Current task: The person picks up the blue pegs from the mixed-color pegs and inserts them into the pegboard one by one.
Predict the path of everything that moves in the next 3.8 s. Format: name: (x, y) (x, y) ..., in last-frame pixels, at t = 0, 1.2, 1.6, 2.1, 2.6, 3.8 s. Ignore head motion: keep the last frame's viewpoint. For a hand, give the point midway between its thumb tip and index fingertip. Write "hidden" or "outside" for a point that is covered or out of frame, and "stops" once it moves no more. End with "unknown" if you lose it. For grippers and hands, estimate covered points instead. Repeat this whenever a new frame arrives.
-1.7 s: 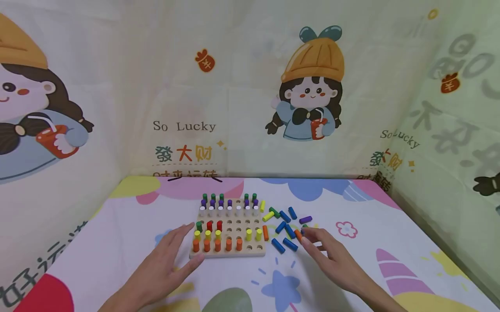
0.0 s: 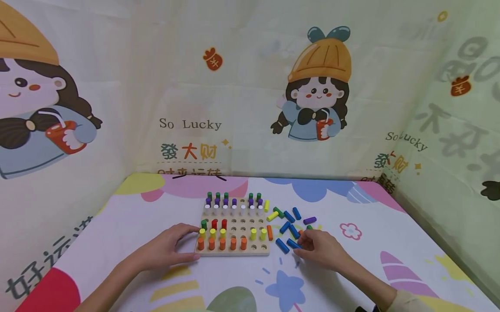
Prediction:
blue peg: (294, 245) (292, 231) (285, 225) (276, 222) (265, 219) (238, 213)
right hand: (297, 254) (296, 238) (290, 232) (281, 227) (267, 223) (240, 214)

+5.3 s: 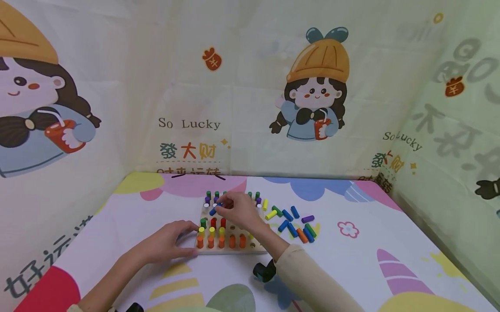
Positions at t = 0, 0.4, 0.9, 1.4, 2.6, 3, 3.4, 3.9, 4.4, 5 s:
blue peg: (215, 211) (210, 213) (208, 213) stops
right hand: (214, 208) (209, 211) (205, 212) (204, 213) (203, 212) (208, 216) (211, 221) (221, 225) (231, 229) (248, 232)

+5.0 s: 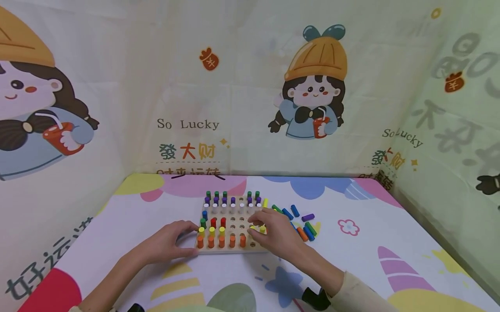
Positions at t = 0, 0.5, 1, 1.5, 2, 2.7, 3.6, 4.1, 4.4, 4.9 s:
blue peg: (279, 239) (279, 239) (279, 239) (279, 239) (279, 241) (280, 242) (280, 240) (279, 233) (277, 228) (273, 220)
right hand: (248, 231) (259, 234) (271, 241) (277, 246) (282, 250) (283, 253) (284, 246) (282, 239) (279, 233) (274, 225)

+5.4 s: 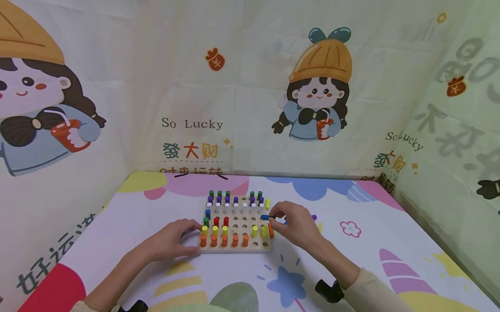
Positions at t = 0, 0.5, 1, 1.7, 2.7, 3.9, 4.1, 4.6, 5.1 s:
blue peg: (268, 218) (258, 215) (251, 213) (240, 210) (227, 210) (219, 213) stops
right hand: (269, 222) (261, 219) (253, 217) (241, 214) (227, 212) (219, 214) stops

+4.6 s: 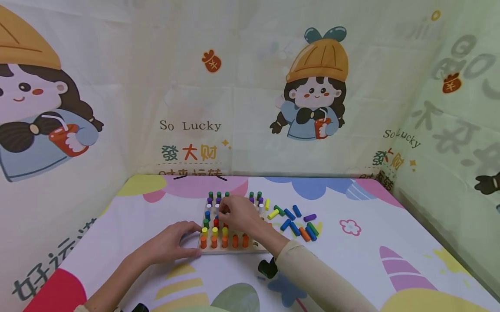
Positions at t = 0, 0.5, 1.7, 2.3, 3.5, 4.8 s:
right hand: (216, 216) (214, 215) (215, 215) (220, 219) (230, 230) (248, 236)

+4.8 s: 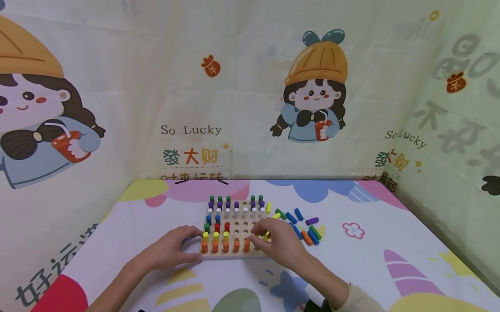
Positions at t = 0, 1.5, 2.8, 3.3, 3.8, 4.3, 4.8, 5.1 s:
right hand: (248, 240) (263, 241) (275, 246) (282, 247) (293, 246) (305, 247) (312, 246) (315, 244)

